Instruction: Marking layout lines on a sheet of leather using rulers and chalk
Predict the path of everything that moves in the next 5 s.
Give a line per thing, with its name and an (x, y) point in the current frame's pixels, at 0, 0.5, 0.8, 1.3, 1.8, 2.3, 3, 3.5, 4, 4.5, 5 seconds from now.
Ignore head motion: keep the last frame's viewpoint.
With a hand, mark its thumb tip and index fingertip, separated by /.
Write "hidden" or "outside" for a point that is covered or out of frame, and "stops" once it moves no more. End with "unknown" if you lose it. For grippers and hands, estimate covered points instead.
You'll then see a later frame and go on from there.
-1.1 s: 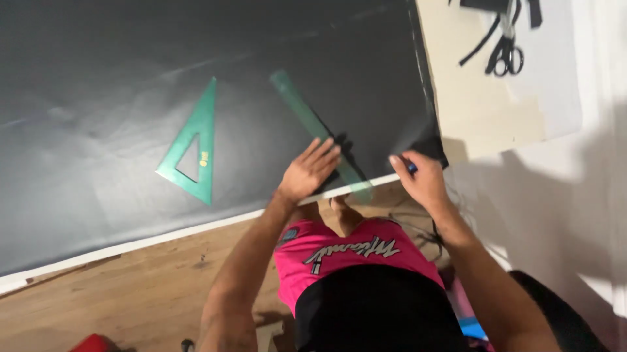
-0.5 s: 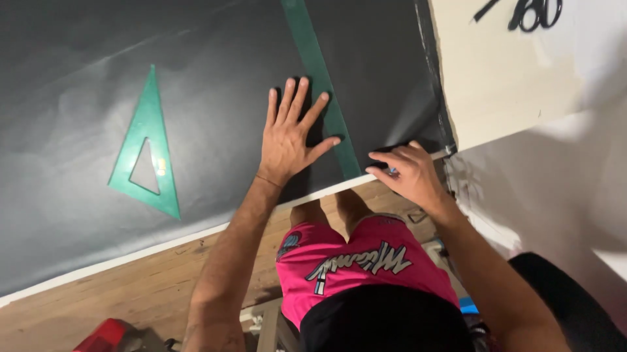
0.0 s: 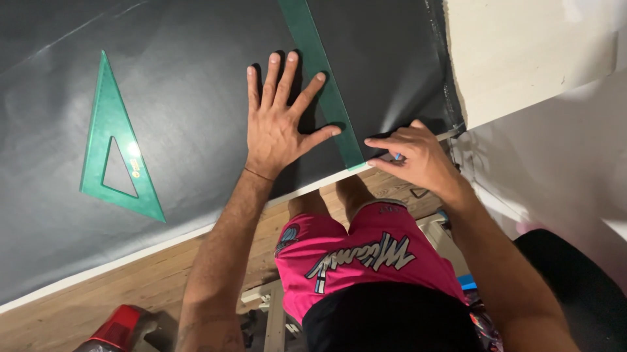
green straight ruler: (319, 68) (312, 66) (314, 70) (312, 72) (316, 74) (316, 72) (198, 115) (92, 163) (64, 155) stops
green triangular set square: (118, 152) (118, 152) (118, 152) (118, 152) (118, 152) (118, 152) (115, 162) (8, 195) (16, 188) stops
blue tailor's chalk: (398, 156) (391, 163) (390, 161) (395, 153) outside outside (310, 110) (317, 202) (356, 224) (486, 117) (560, 13)
left hand: (343, 130)/(324, 73) (338, 137)/(318, 79) (336, 137)/(317, 81) (334, 136)/(314, 79) (337, 137)/(323, 81) (330, 139)/(316, 82) (227, 193)/(209, 141) (110, 215)/(75, 175) (175, 284)/(136, 267) (114, 262)/(74, 280) (292, 208)/(248, 209)
right hand: (371, 162)/(368, 143) (361, 170)/(364, 146) (360, 169)/(363, 148) (375, 159)/(375, 140) outside outside outside (311, 219)/(314, 213) (353, 238)/(351, 230) (488, 125)/(491, 119) (544, 12)/outside

